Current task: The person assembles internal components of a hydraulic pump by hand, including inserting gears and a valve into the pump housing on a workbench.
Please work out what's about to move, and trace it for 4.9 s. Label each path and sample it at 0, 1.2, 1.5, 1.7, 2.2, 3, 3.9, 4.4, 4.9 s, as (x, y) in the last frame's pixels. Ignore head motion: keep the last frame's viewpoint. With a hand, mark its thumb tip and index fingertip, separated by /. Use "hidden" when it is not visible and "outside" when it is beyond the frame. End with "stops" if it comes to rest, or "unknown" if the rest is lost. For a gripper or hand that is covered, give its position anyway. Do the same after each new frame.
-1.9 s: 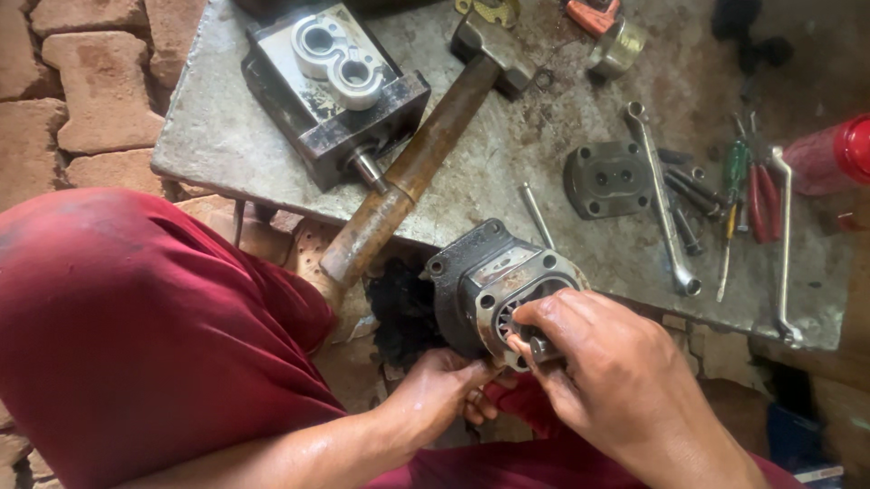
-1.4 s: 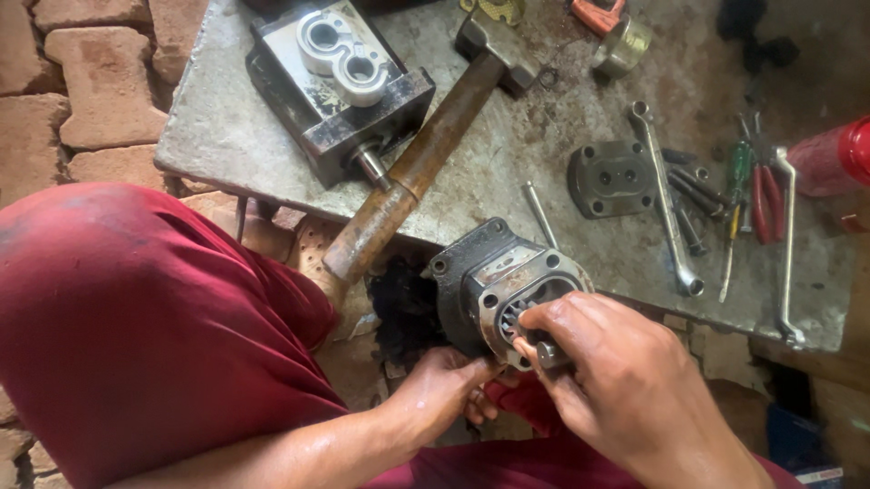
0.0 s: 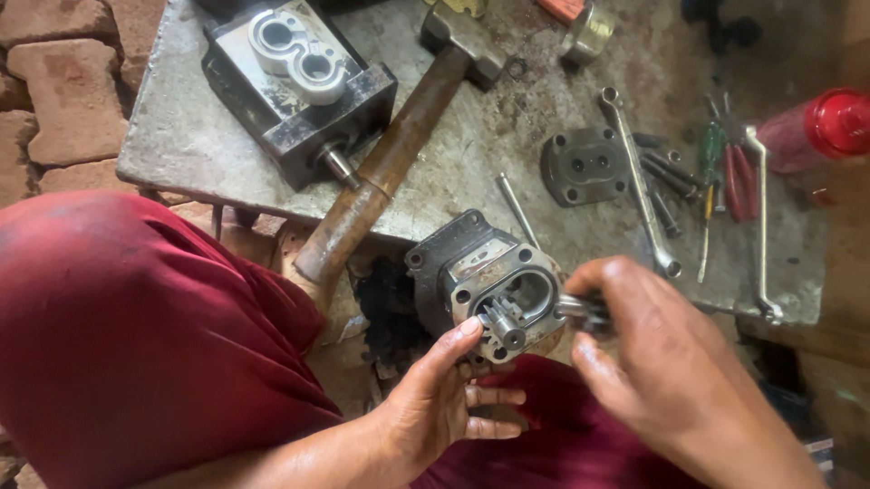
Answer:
cast iron pump housing: (481, 287) (482, 290) (481, 288) (481, 288) (482, 288) (491, 286) (491, 289) (495, 291) (500, 302)
steel gear with shaft: (502, 323) (506, 325) (505, 326) (504, 325) (505, 326) (504, 315) (505, 321) (512, 326) (519, 334)
steel gear with shaft: (585, 312) (547, 302) (546, 308) (545, 304) (543, 306) (532, 288) (542, 298) stops
left hand: (463, 324)/(507, 339) (465, 326)/(509, 341) (465, 326)/(508, 340) (466, 328)/(506, 340) (468, 332)/(513, 349) (483, 341)/(516, 357) (485, 334)/(497, 356) (487, 340)/(511, 356) (493, 344)/(512, 350)
right hand: (575, 342)/(582, 283) (549, 336)/(546, 276) (539, 337)/(534, 283) (542, 336)/(534, 280) (542, 337)/(536, 280) (521, 349)/(512, 314) (566, 292)/(564, 237) (548, 322)/(568, 264) (553, 329)/(567, 298)

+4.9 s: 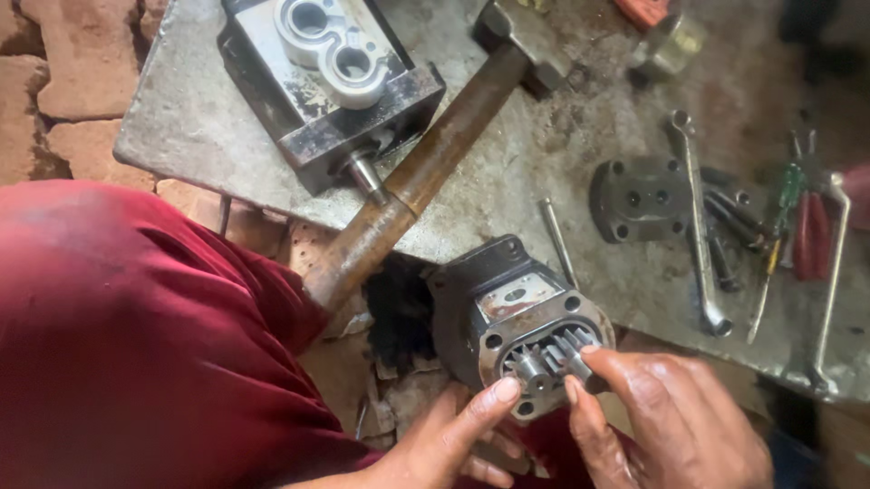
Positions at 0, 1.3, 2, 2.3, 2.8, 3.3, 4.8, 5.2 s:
cast iron pump housing: (514, 330) (510, 319) (511, 321) (514, 321) (507, 318) (505, 312) (514, 302) (523, 298)
steel gear with shaft: (530, 369) (526, 363) (528, 366) (529, 366) (520, 360) (512, 339) (519, 308) (524, 294)
steel gear with shaft: (572, 352) (568, 340) (568, 341) (569, 344) (566, 341) (561, 331) (553, 302) (576, 308)
left hand: (503, 384)/(517, 379) (496, 379)/(507, 375) (500, 381)/(517, 389) (499, 382)/(512, 389) (497, 386)/(515, 392) (487, 371)/(498, 384) (481, 346)/(499, 375) (451, 320)/(508, 365)
right hand: (574, 383)/(597, 353) (563, 370)/(583, 334) (564, 362)/(576, 324) (571, 386)/(603, 344) (523, 395)/(530, 373) (578, 348)/(622, 290) (589, 369)/(622, 308) (485, 351)/(596, 292)

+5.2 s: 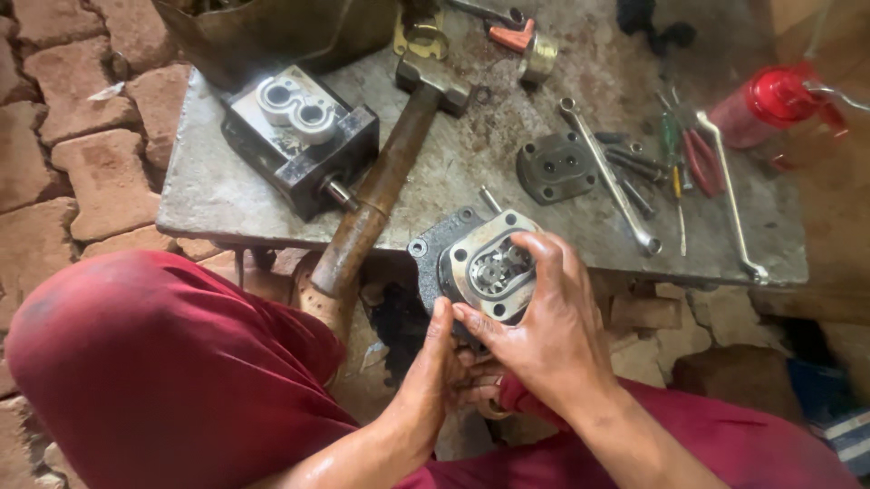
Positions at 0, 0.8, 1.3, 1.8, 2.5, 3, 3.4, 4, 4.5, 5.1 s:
cast iron pump housing: (483, 269) (467, 281) (445, 273) (445, 275) (448, 280) (450, 278) (449, 282) (451, 283) (454, 283) (441, 293)
steel gear with shaft: (489, 273) (480, 293) (455, 281) (452, 278) (455, 289) (458, 282) (453, 284) (460, 291) (463, 292) (450, 299)
steel gear with shaft: (514, 255) (492, 267) (472, 261) (474, 258) (476, 269) (479, 265) (475, 270) (482, 271) (485, 275) (473, 281)
left hand: (434, 306)/(500, 341) (431, 305)/(439, 301) (435, 294)/(428, 289) (435, 294)/(428, 289) (448, 298)/(436, 285) (441, 294)/(429, 284) (440, 294)/(419, 288) (443, 300)/(421, 298) (446, 301)/(421, 298) (437, 300)/(411, 295)
right hand: (460, 312)/(522, 238) (451, 331)/(498, 261) (451, 334)/(481, 256) (492, 265)/(513, 240) (491, 277)/(510, 253) (497, 283)/(515, 271) (427, 213)/(443, 166) (331, 149)/(283, 40) (416, 113)/outside (732, 181)/(762, 131)

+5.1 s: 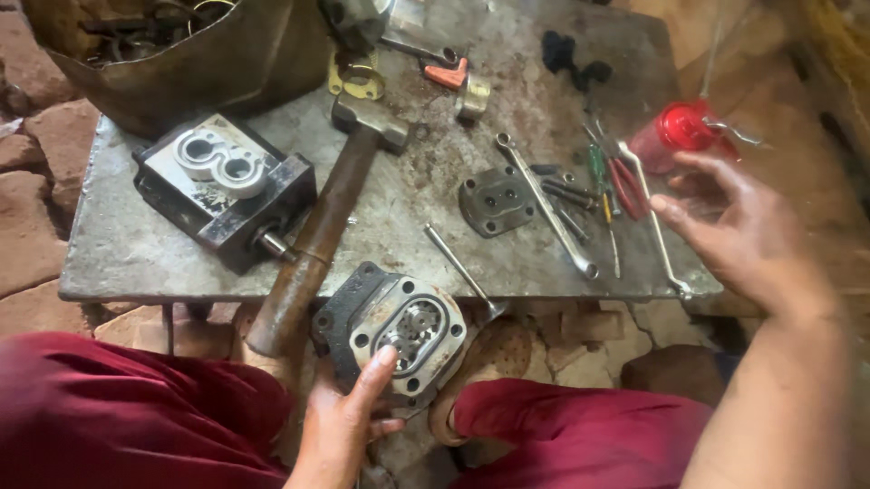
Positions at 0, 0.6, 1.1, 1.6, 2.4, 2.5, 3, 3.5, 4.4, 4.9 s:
cast iron pump housing: (391, 337) (393, 333) (405, 332) (401, 335) (392, 337) (395, 337) (406, 328) (414, 298) (414, 298) (426, 293)
steel gear with shaft: (401, 342) (401, 343) (414, 342) (411, 346) (404, 347) (407, 347) (415, 333) (417, 292) (415, 293) (427, 289)
steel gear with shaft: (423, 322) (419, 320) (432, 321) (431, 324) (423, 325) (425, 325) (434, 311) (433, 268) (434, 268) (444, 264)
small metal valve pin: hidden hidden hidden hidden hidden hidden hidden (592, 184) (554, 132) (518, 138)
left hand: (386, 349)/(363, 340) (383, 348)/(355, 336) (394, 351)/(364, 337) (392, 353)/(364, 340) (387, 353)/(366, 349) (389, 353)/(373, 344) (398, 340)/(382, 335) (392, 312)/(386, 308) (399, 348)/(374, 326) (407, 351)/(368, 327)
right hand: (656, 210)/(678, 160) (484, 232)/(479, 198) (451, 213)/(463, 149) (603, 156)/(628, 118) (561, 222)/(570, 197) (559, 218)/(566, 199) (571, 212)/(575, 202) (593, 184)/(599, 177) (566, 141)/(571, 127) (526, 136)/(529, 129)

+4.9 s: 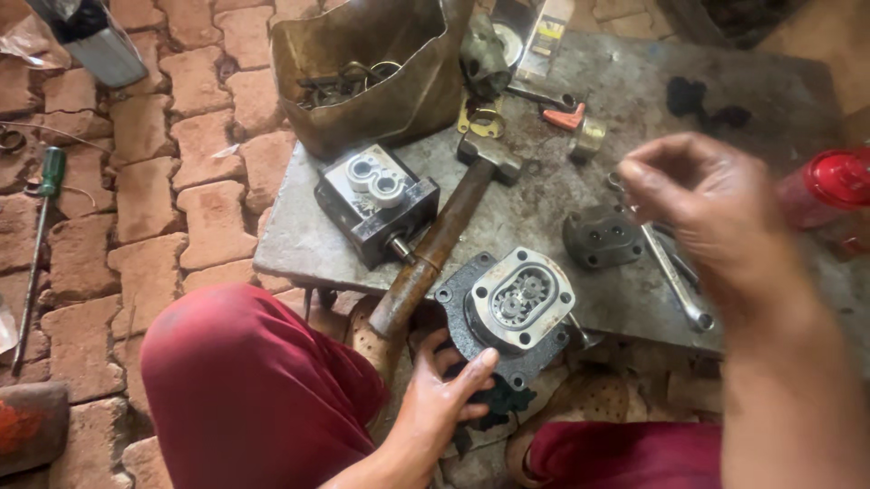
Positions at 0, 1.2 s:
cast iron pump housing: (511, 310) (477, 328)
small metal valve pin: (616, 174) (399, 182)
left hand: (489, 355)/(454, 334) (364, 211)/(338, 157)
right hand: (624, 172)/(626, 167) (423, 163)/(422, 148)

